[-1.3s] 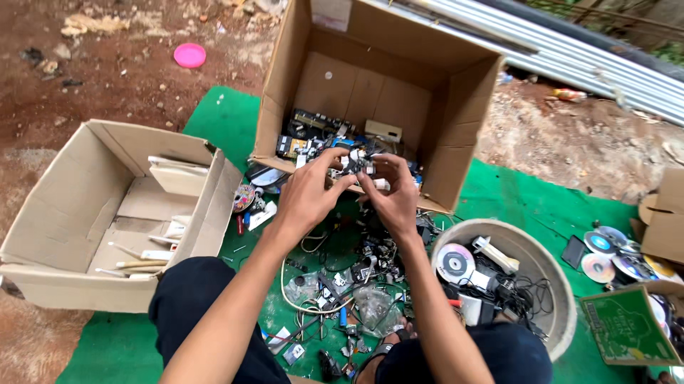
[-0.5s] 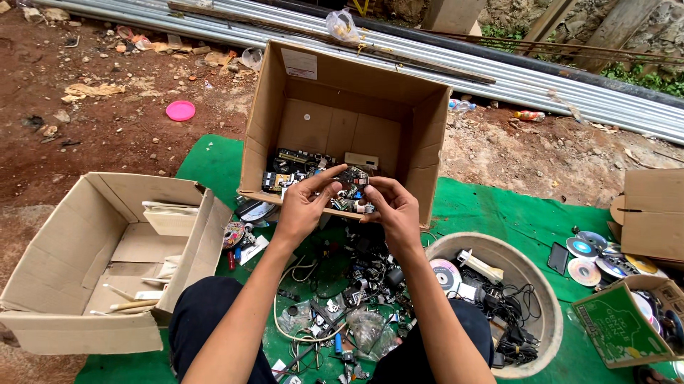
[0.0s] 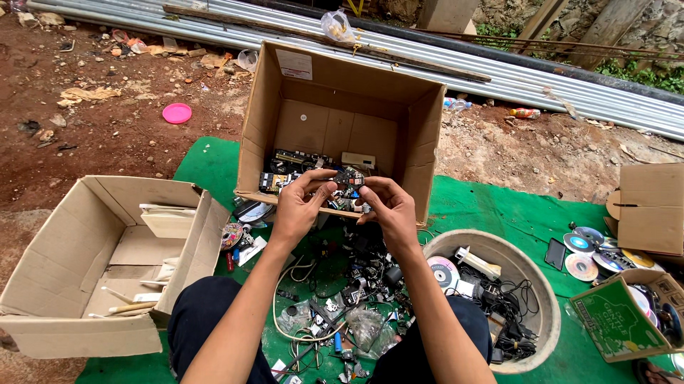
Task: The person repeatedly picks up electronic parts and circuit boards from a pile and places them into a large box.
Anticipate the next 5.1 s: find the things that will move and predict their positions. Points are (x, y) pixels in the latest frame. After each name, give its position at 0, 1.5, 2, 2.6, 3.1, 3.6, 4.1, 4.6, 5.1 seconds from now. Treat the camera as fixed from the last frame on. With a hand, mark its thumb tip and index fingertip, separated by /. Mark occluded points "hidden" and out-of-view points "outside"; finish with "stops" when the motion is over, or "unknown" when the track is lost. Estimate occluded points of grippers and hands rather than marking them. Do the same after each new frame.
small dark circuit board module: (348, 179) (348, 179) (348, 183) (350, 180) (348, 183) (380, 206) hidden hidden hidden
left hand: (336, 183)/(337, 169) (337, 181)/(334, 174) (338, 183)/(333, 175) (338, 188)/(332, 164) (334, 188)/(328, 177) (276, 199)/(273, 186) (266, 213)/(262, 204) (265, 226)/(262, 213) (287, 198)/(286, 192)
right hand: (363, 189)/(364, 179) (366, 189)/(364, 180) (362, 191)/(364, 179) (359, 195)/(369, 176) (354, 193)/(360, 173) (377, 198)/(381, 196) (338, 255)/(343, 256) (319, 258)/(332, 256) (318, 248)/(325, 245)

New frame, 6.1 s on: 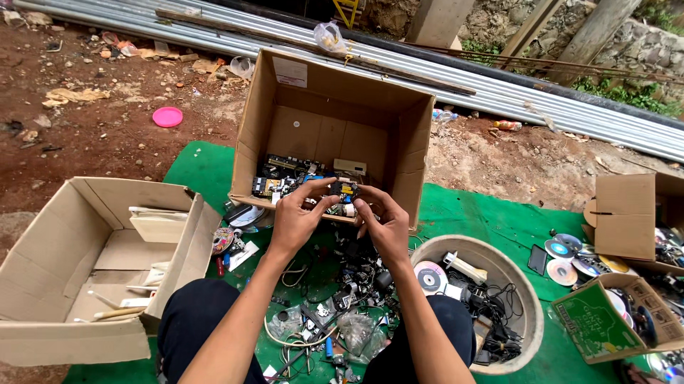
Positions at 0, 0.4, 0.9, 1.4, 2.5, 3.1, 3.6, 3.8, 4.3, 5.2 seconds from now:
circuit module with white ribbon cable: hidden hidden hidden hidden hidden hidden hidden hidden (335, 268) (348, 200)
left hand: (339, 197)/(335, 176) (341, 203)/(336, 182) (338, 197)/(334, 177) (339, 198)/(338, 180) (319, 192)/(320, 175) (272, 192)/(270, 180) (270, 198)/(264, 188) (268, 196)/(262, 189) (279, 192)/(278, 183) (339, 201)/(335, 191)
right hand: (356, 202)/(360, 186) (359, 202)/(360, 193) (361, 200)/(362, 191) (361, 201)/(364, 187) (363, 186)/(363, 185) (368, 214)/(372, 211) (352, 280)/(363, 275) (348, 286)/(361, 277) (333, 263)/(341, 264) (363, 203)/(363, 199)

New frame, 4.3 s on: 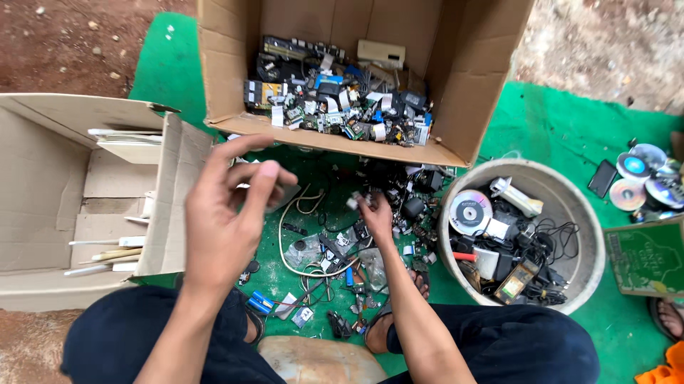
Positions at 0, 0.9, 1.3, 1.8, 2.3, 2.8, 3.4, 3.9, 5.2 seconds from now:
circuit module with white ribbon cable: (361, 199) (394, 165) (391, 164) (385, 162) (387, 168) (394, 164) (394, 167) (394, 169) hidden
left hand: (271, 166)/(269, 143) (380, 177)/(372, 153) (370, 169)/(361, 156) (365, 167)/(358, 152) (364, 170)/(359, 147) (365, 174)/(365, 147) (367, 176)/(365, 148) (368, 179)/(366, 152) (259, 160)/(255, 143)
right hand: (359, 195)/(368, 194) (419, 167)/(417, 155) (420, 166)/(417, 156) (421, 166)/(413, 156) (421, 174)/(417, 158) (425, 177)/(431, 158) (422, 181)/(430, 163) (420, 183)/(429, 161) (379, 201)/(382, 195)

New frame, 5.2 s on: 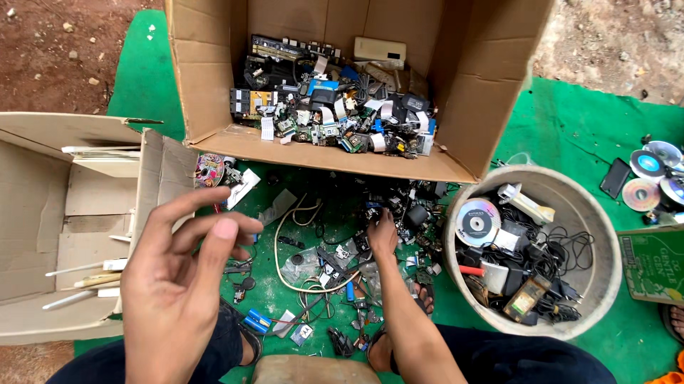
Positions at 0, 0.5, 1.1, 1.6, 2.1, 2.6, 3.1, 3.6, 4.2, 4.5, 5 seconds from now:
black phone battery: hidden hidden (357, 184) (399, 218) (396, 217) (408, 239) (424, 270) (395, 149) (381, 130) stops
left hand: (229, 222)/(226, 196) (226, 207)/(225, 187) (292, 210)/(290, 185) (379, 241)/(376, 214) (373, 239)/(371, 214) (397, 273)/(395, 245) (398, 299)/(416, 304) (316, 258)/(313, 224) (210, 257)/(204, 234) (219, 241)/(211, 220) (218, 232)/(210, 215)
right hand: (378, 212)/(381, 205) (377, 204)/(380, 197) (363, 187)/(373, 180) (427, 225)/(433, 207) (427, 239)/(430, 207) (410, 243)/(420, 215) (410, 252)/(421, 241) (408, 161)/(414, 147) (407, 159)/(408, 152) (382, 200)/(387, 191) (366, 204)/(379, 196)

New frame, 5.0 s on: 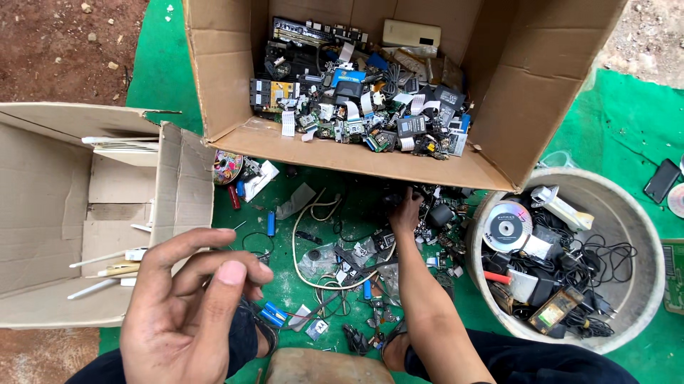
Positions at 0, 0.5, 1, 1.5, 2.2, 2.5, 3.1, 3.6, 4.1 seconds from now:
blue phone battery: hidden (369, 210) (437, 203) (470, 266) (482, 278) (497, 295) (465, 303) (430, 168) (386, 118)
left hand: (232, 260)/(224, 237) (262, 267)/(258, 236) (406, 210)/(390, 172) (416, 242)/(413, 196) (414, 238)/(429, 209) (436, 253)/(450, 224) (425, 249)/(434, 223) (316, 221)/(332, 190) (244, 200)/(246, 174)
right hand: (387, 201)/(401, 193) (376, 208)/(385, 194) (453, 193)/(458, 153) (483, 260)/(494, 195) (477, 277)/(501, 205) (480, 264)/(490, 234) (464, 265)/(469, 237) (442, 163)/(442, 143) (398, 113)/(406, 97)

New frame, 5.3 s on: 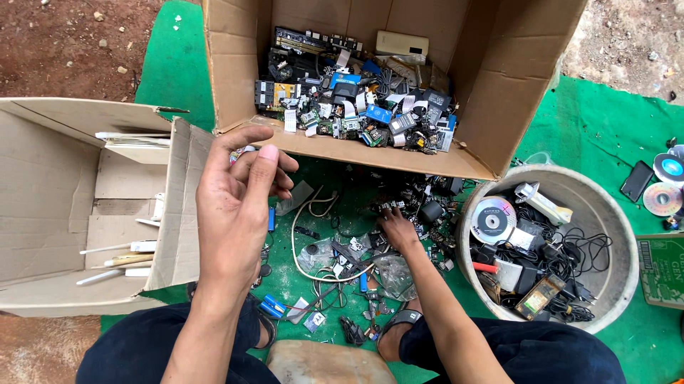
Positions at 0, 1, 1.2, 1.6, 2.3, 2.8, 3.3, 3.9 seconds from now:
flat dark rectangular panel: hidden hidden hidden (365, 224) (377, 178) (389, 175) (384, 196) (407, 206)
left hand: (270, 151)/(269, 135) (280, 168)/(286, 156) (285, 166)/(291, 154) (285, 165)/(289, 150) (347, 186)/(344, 166) (354, 185)/(347, 164) (368, 177)/(371, 161) (408, 205)/(405, 216)
right hand: (385, 228)/(378, 221) (389, 226)/(376, 221) (389, 225)/(378, 219) (372, 214)/(375, 209) (423, 182)/(429, 153) (420, 196)/(425, 178) (393, 261)/(412, 231) (421, 244)/(443, 212)

